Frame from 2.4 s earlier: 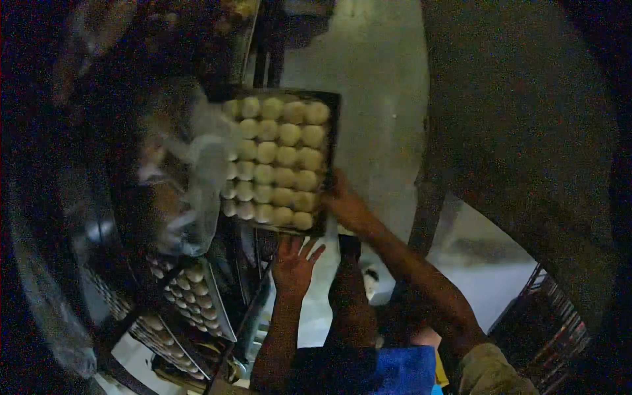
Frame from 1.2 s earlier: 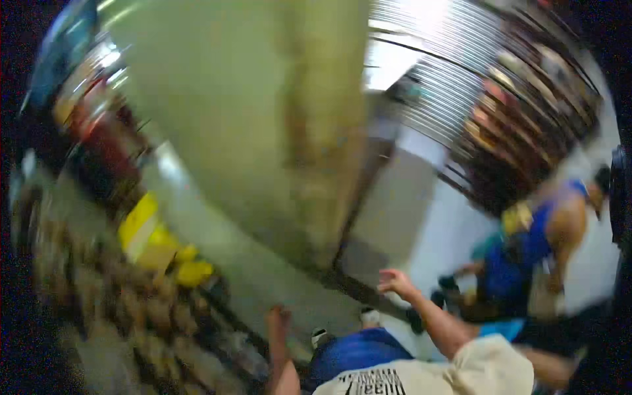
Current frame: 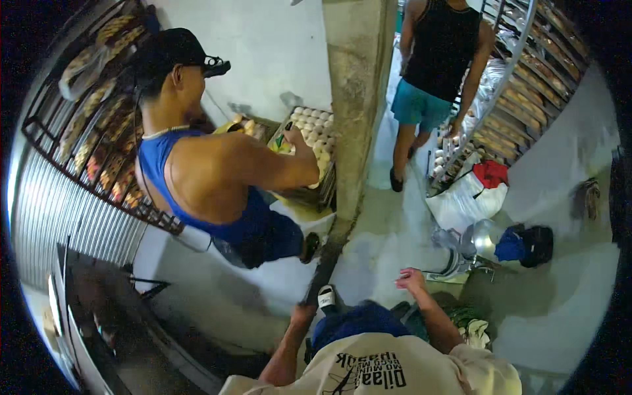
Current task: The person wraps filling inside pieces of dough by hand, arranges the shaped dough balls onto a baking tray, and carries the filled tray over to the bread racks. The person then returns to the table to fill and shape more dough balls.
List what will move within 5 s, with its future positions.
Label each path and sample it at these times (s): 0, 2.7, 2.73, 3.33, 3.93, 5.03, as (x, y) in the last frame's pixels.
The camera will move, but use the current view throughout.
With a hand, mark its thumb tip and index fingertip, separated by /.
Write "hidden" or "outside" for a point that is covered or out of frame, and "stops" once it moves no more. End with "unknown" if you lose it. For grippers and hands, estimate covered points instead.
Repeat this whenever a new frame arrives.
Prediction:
left hand: (313, 303)/(313, 302) (393, 29)/(391, 30) (392, 29)/(390, 30) (380, 41)/(379, 42) (372, 34)/(372, 34) (376, 31)/(377, 34)
right hand: (395, 280)/(398, 272) (408, 25)/(405, 29) (408, 26)/(405, 31) (370, 33)/(370, 35) (361, 39)/(361, 42) (351, 48)/(351, 51)

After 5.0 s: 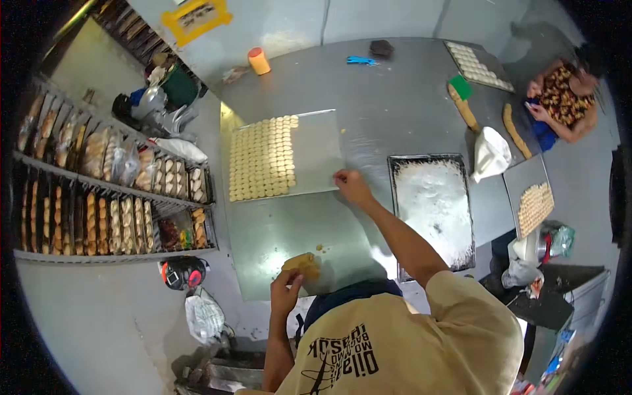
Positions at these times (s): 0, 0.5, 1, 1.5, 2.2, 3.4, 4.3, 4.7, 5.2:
small pale dough piece: hidden (298, 118) (317, 169) (338, 228) (303, 268) (304, 299) (293, 262) (301, 258) (312, 266)
small portion of brown filling: hidden hidden hidden hidden hidden hidden hidden (354, 251) (361, 230)
left hand: (301, 276)/(299, 271) (290, 290)/(288, 287) (296, 194)/(308, 195) (335, 229)/(336, 222) (305, 267)/(306, 263) (305, 295)/(305, 294) (294, 261)/(296, 260) (302, 259)/(303, 257) (315, 265)/(318, 264)
right hand: (336, 181)/(335, 179) (300, 125)/(300, 120) (327, 170)/(327, 163) (345, 230)/(340, 223) (316, 276)/(313, 268) (340, 267)/(329, 258) (352, 259)/(348, 255) (356, 241)/(355, 238) (369, 208)/(364, 215)

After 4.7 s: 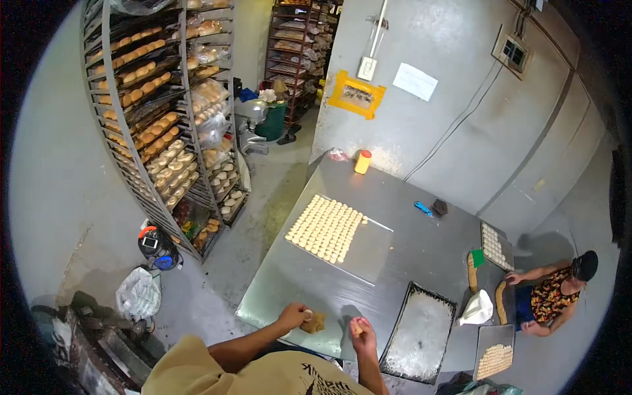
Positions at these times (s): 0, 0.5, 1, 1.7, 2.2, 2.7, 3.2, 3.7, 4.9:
small pale dough piece: (308, 314) (313, 325) (319, 322) (353, 304) (348, 307) (308, 310) (338, 315) (373, 319) (370, 316)
small portion of brown filling: (357, 329) (375, 314) (373, 311) (369, 306) (349, 307) (310, 310) (339, 316) (374, 317) (370, 314)
left hand: (310, 315)/(309, 314) (317, 325)/(318, 326) (321, 325)/(323, 323) (352, 301)/(355, 301) (350, 305)/(354, 306) (305, 304)/(310, 306) (336, 314)/(341, 311) (372, 319)/(373, 315) (369, 317)/(372, 314)
right hand: (363, 322)/(363, 320) (390, 301)/(382, 305) (364, 296)/(361, 315) (365, 310)/(372, 299) (355, 310)/(359, 296) (322, 329)/(323, 326) (350, 319)/(346, 311) (372, 319)/(374, 313) (372, 319)/(372, 313)

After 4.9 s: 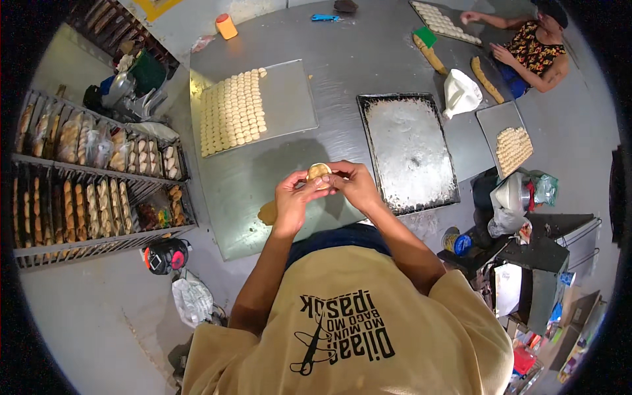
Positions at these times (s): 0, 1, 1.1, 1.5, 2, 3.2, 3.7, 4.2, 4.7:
small pale dough piece: (319, 175) (318, 182) (320, 182) (324, 184) (324, 183) hidden (322, 187) (397, 88) (383, 100)
left hand: (317, 179)/(320, 171) (315, 181)/(320, 180) (319, 183)/(322, 183) (326, 186)/(328, 187) (328, 191)/(325, 182) (299, 204)/(301, 194) (286, 214)/(287, 210) (324, 187)/(322, 185) (336, 195)/(336, 193)
right hand: (324, 177)/(321, 168) (320, 181)/(321, 175) (321, 183)/(321, 177) (327, 187)/(325, 181) (329, 183)/(327, 178) (311, 156)/(322, 138) (329, 191)/(328, 170) (389, 104)/(387, 90) (387, 118)/(375, 98)

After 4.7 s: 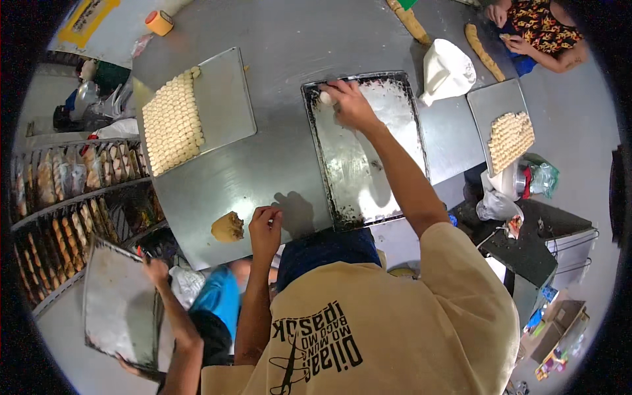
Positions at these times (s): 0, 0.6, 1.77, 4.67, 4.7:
left hand: (279, 213)/(279, 210) (277, 215)/(276, 212) (216, 226)/(226, 220) (231, 228)/(233, 222) (232, 228)/(234, 222)
right hand: (343, 108)/(326, 85) (318, 101)/(323, 78) (233, 221)/(226, 218) (254, 208)/(253, 214) (253, 209)/(253, 216)

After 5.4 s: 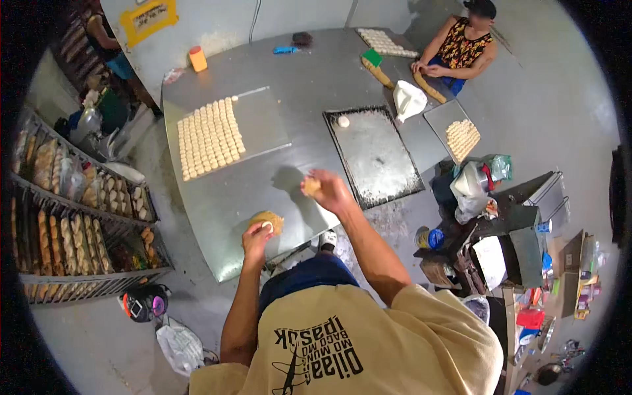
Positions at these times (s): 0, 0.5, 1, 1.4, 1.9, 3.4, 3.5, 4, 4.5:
small pale dough piece: (267, 227) (266, 227) (301, 222) (302, 209) (299, 210) (315, 165) (313, 167) (249, 188) (252, 207)
small portion of brown filling: (311, 186) (327, 174) (342, 164) (348, 156) (358, 144) hidden (313, 167) (249, 186) (252, 206)
left hand: (269, 225)/(268, 222) (270, 223)/(268, 221) (304, 219)/(300, 218) (304, 206)/(302, 207) (301, 210)/(299, 207) (314, 156)/(319, 158) (311, 157)/(316, 156) (244, 185)/(245, 184) (250, 208)/(251, 202)
right hand: (318, 164)/(313, 172) (333, 161)/(333, 178) (339, 148)/(335, 156) (325, 144)/(322, 155) (361, 136)/(350, 136) (316, 160)/(312, 151) (313, 161)/(308, 155) (284, 209)/(280, 206) (280, 206)/(278, 203)

